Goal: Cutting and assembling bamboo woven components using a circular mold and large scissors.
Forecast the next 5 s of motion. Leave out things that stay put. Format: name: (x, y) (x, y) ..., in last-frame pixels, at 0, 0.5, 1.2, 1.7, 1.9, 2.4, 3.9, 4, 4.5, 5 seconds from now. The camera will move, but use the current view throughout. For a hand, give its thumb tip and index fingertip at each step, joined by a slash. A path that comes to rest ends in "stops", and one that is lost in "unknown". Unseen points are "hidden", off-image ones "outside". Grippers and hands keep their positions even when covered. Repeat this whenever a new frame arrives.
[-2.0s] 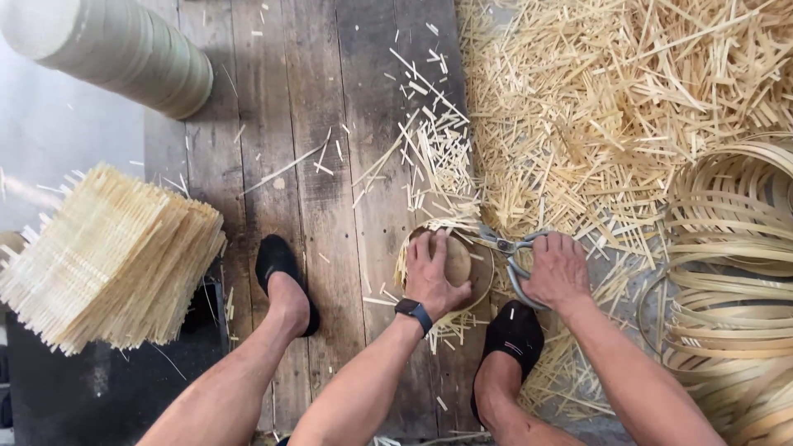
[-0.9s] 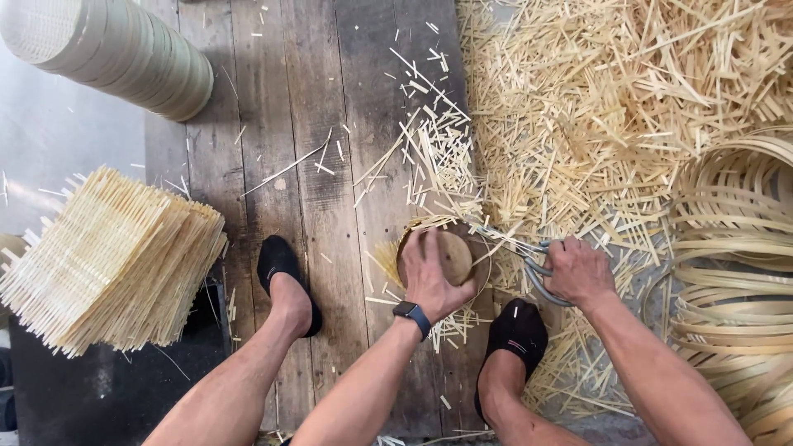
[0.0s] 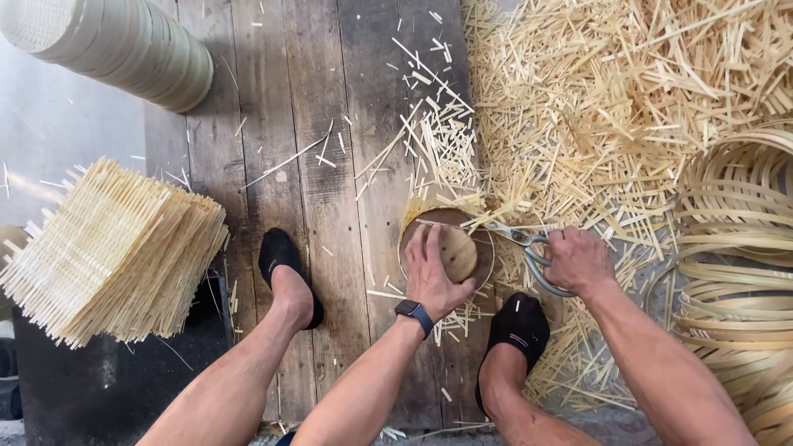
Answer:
large metal scissors: (525, 240) (527, 245) (514, 235) (517, 238) (551, 229) (571, 245) stops
round wooden mold: (452, 253) (451, 256) (459, 259) (461, 264) (458, 263) (461, 278) (452, 263) (450, 264) (469, 278) (508, 292)
round woven bamboo tray: (447, 251) (446, 254) (454, 258) (456, 263) (454, 263) (464, 274) (456, 266) (453, 268) (455, 262) (408, 307)
left hand: (469, 280)/(440, 224) (473, 284)/(446, 227) (469, 291)/(463, 234) (462, 301)/(477, 248) (466, 285)/(465, 230) (473, 243)/(464, 224) (429, 293)/(432, 292) (420, 290)/(423, 289) (433, 257)/(440, 246) (378, 277)/(377, 274)
right hand: (548, 255)/(557, 247) (543, 259)/(559, 246) (527, 250)/(547, 237) (534, 256)/(550, 245) (547, 253)/(580, 253) (497, 261)/(502, 253) (486, 284)/(489, 290) (486, 286)/(496, 283) (458, 284)/(483, 265) (532, 304)/(510, 269)

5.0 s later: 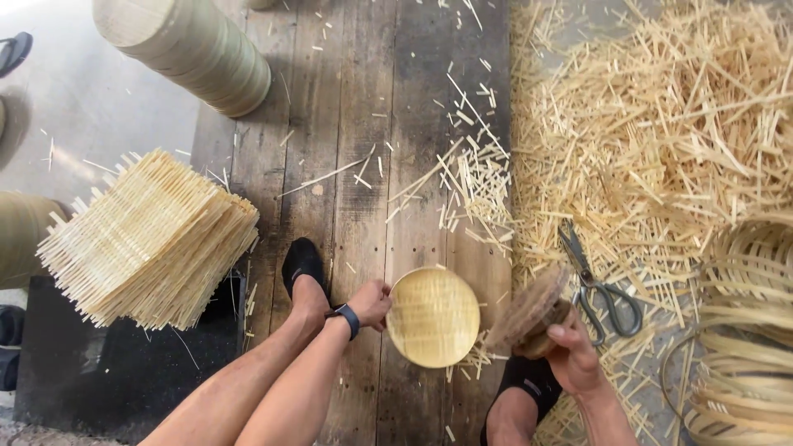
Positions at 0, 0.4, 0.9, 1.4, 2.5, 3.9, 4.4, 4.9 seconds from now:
round wooden mold: (533, 316) (505, 320) (450, 280) (462, 277) (466, 275) hidden hidden hidden
round woven bamboo tray: (434, 317) outside stops
woven bamboo mat: (126, 232) (126, 232) (126, 232) (132, 222) (149, 216) (465, 267) (462, 266) (459, 264)
left hand: (395, 287)/(393, 285) (423, 235)/(431, 247) (350, 245)/(338, 218) (171, 246)/(148, 236) (173, 256)/(155, 237) (413, 263)/(411, 258) (412, 265)/(393, 251) (444, 311)/(445, 312)
right hand: (552, 332)/(532, 296) (533, 330)/(516, 299) (490, 309)/(482, 300) (503, 311)/(496, 314) (501, 317)/(495, 322) (516, 283)/(523, 275) (508, 282)/(510, 272) (507, 279)/(511, 270)

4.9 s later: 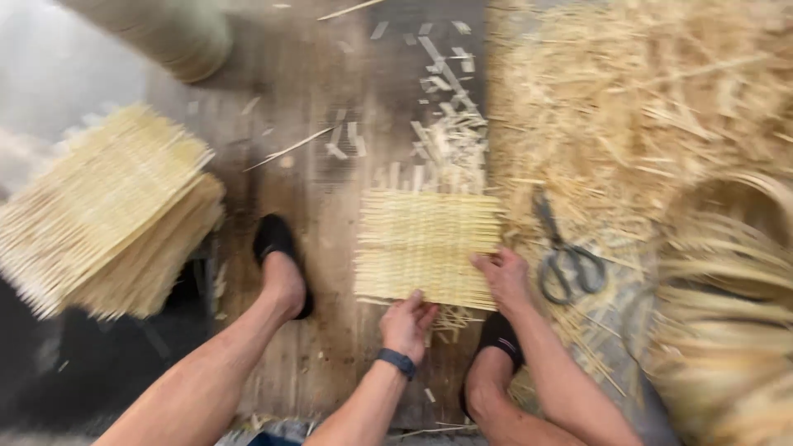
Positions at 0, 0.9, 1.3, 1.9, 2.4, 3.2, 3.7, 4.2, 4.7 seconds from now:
woven bamboo mat: (429, 245) (418, 270) (418, 270) (418, 270) (418, 270) (418, 270) (431, 260) (433, 267) (424, 265)
thin bamboo hoop: hidden hidden (533, 362) (500, 365) (447, 266) (437, 254) stops
left hand: (415, 294)/(416, 295) (497, 289)/(512, 297) (466, 268)/(478, 275) (413, 222)/(427, 283) (368, 216)/(384, 228) (385, 244)/(381, 237) (391, 252)/(383, 246) stops
right hand: (474, 258)/(478, 250) (741, 404)/(742, 393) (518, 312)/(520, 271) (453, 282)/(428, 270) (520, 220)/(498, 234) (485, 249)/(490, 242) (486, 253)/(493, 248) stops

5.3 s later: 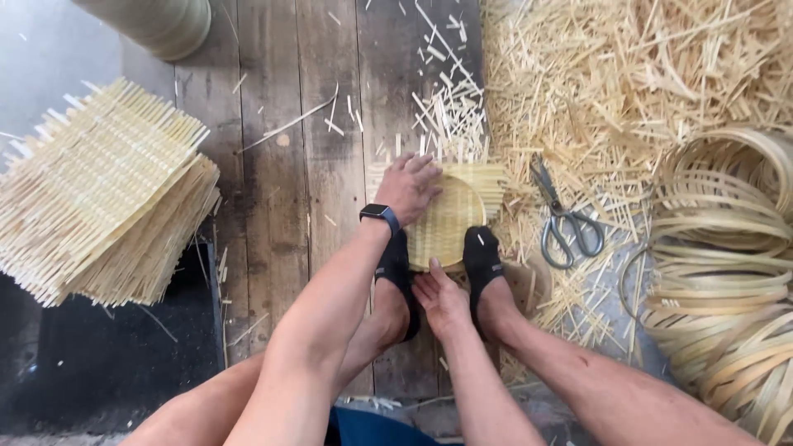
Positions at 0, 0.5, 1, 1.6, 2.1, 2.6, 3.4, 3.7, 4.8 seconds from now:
large metal scissors: (559, 213) (559, 213) (559, 213) (559, 213) (559, 213) (559, 213) (559, 213) (549, 217) (500, 218)
woven bamboo mat: (441, 218) (444, 209) (446, 191) (437, 166) (430, 194) (434, 199) (453, 218) (503, 228) (487, 193)
left hand: (432, 182)/(429, 167) (435, 178)/(436, 171) (430, 169)/(434, 165) (427, 162)/(424, 167) (421, 166)/(416, 171) (384, 202)/(382, 209) (433, 199)/(423, 169) (424, 261)/(431, 246) (468, 244)/(450, 187)
right hand: (432, 262)/(432, 264) (437, 265)/(435, 280) (437, 251)/(443, 263) (446, 166)/(447, 170) (448, 166)/(451, 180) (391, 182)/(408, 182) (623, 224)/(642, 218) (551, 247)/(564, 234) (501, 241)/(524, 224)

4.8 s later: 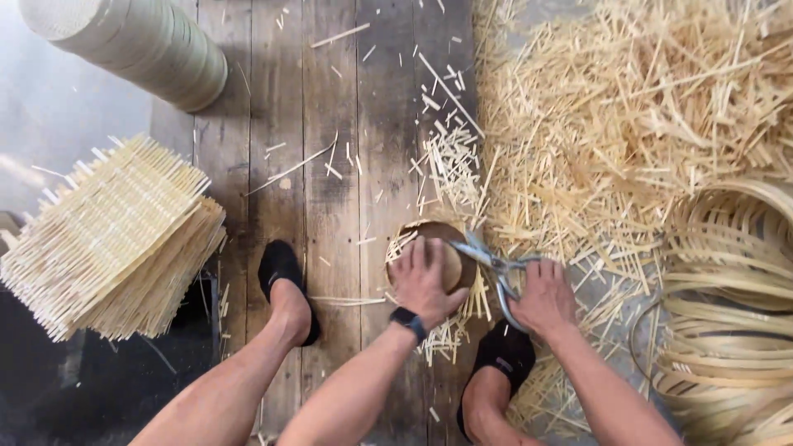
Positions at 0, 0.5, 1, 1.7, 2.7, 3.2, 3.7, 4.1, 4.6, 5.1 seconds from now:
large metal scissors: (501, 266) (504, 260) (500, 255) (514, 262) (522, 262) (520, 260) (512, 256) (517, 253) (515, 257) (573, 256)
round wooden mold: (440, 260) (445, 268) (448, 273) (444, 268) (449, 265) (449, 268) (453, 268) (453, 265) (457, 272) (450, 270)
left hand: (461, 296)/(440, 237) (456, 297)/(453, 250) (446, 305)/(463, 260) (463, 292)/(433, 235) (468, 288)/(428, 234) (462, 293)/(449, 235) (466, 292)/(449, 236) (468, 289)/(450, 232) (462, 301)/(472, 248) (457, 255)/(445, 220)
right hand: (502, 292)/(529, 273) (510, 276)/(535, 264) (512, 273)/(533, 259) (532, 277)/(544, 270) (537, 278)/(549, 269) (533, 274)/(547, 264) (514, 274)/(540, 260) (522, 270)/(543, 261) (519, 276)/(545, 260) (556, 281)/(596, 276)

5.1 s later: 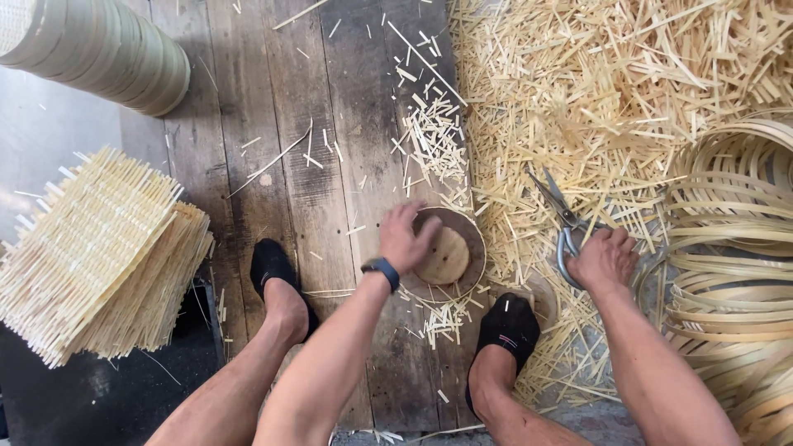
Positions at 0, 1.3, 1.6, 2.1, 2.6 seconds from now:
large metal scissors: (571, 223) (557, 234) stops
round wooden mold: (442, 254) (446, 265) (439, 268) (437, 268) (457, 284)
woven bamboo mat: (440, 254) (446, 267) (438, 269) (431, 259) (415, 265)
thin bamboo hoop: (440, 254) (446, 267) (438, 269) (431, 259) (415, 265)
left hand: (447, 238)/(432, 202) (405, 253)/(398, 254) (414, 284)/(420, 279) (408, 273)/(404, 262) (387, 244)/(394, 240)
right hand: (556, 250)/(598, 240) (488, 273)/(489, 273) (476, 284)/(474, 285) (470, 272)/(487, 250) (469, 288)/(472, 258)

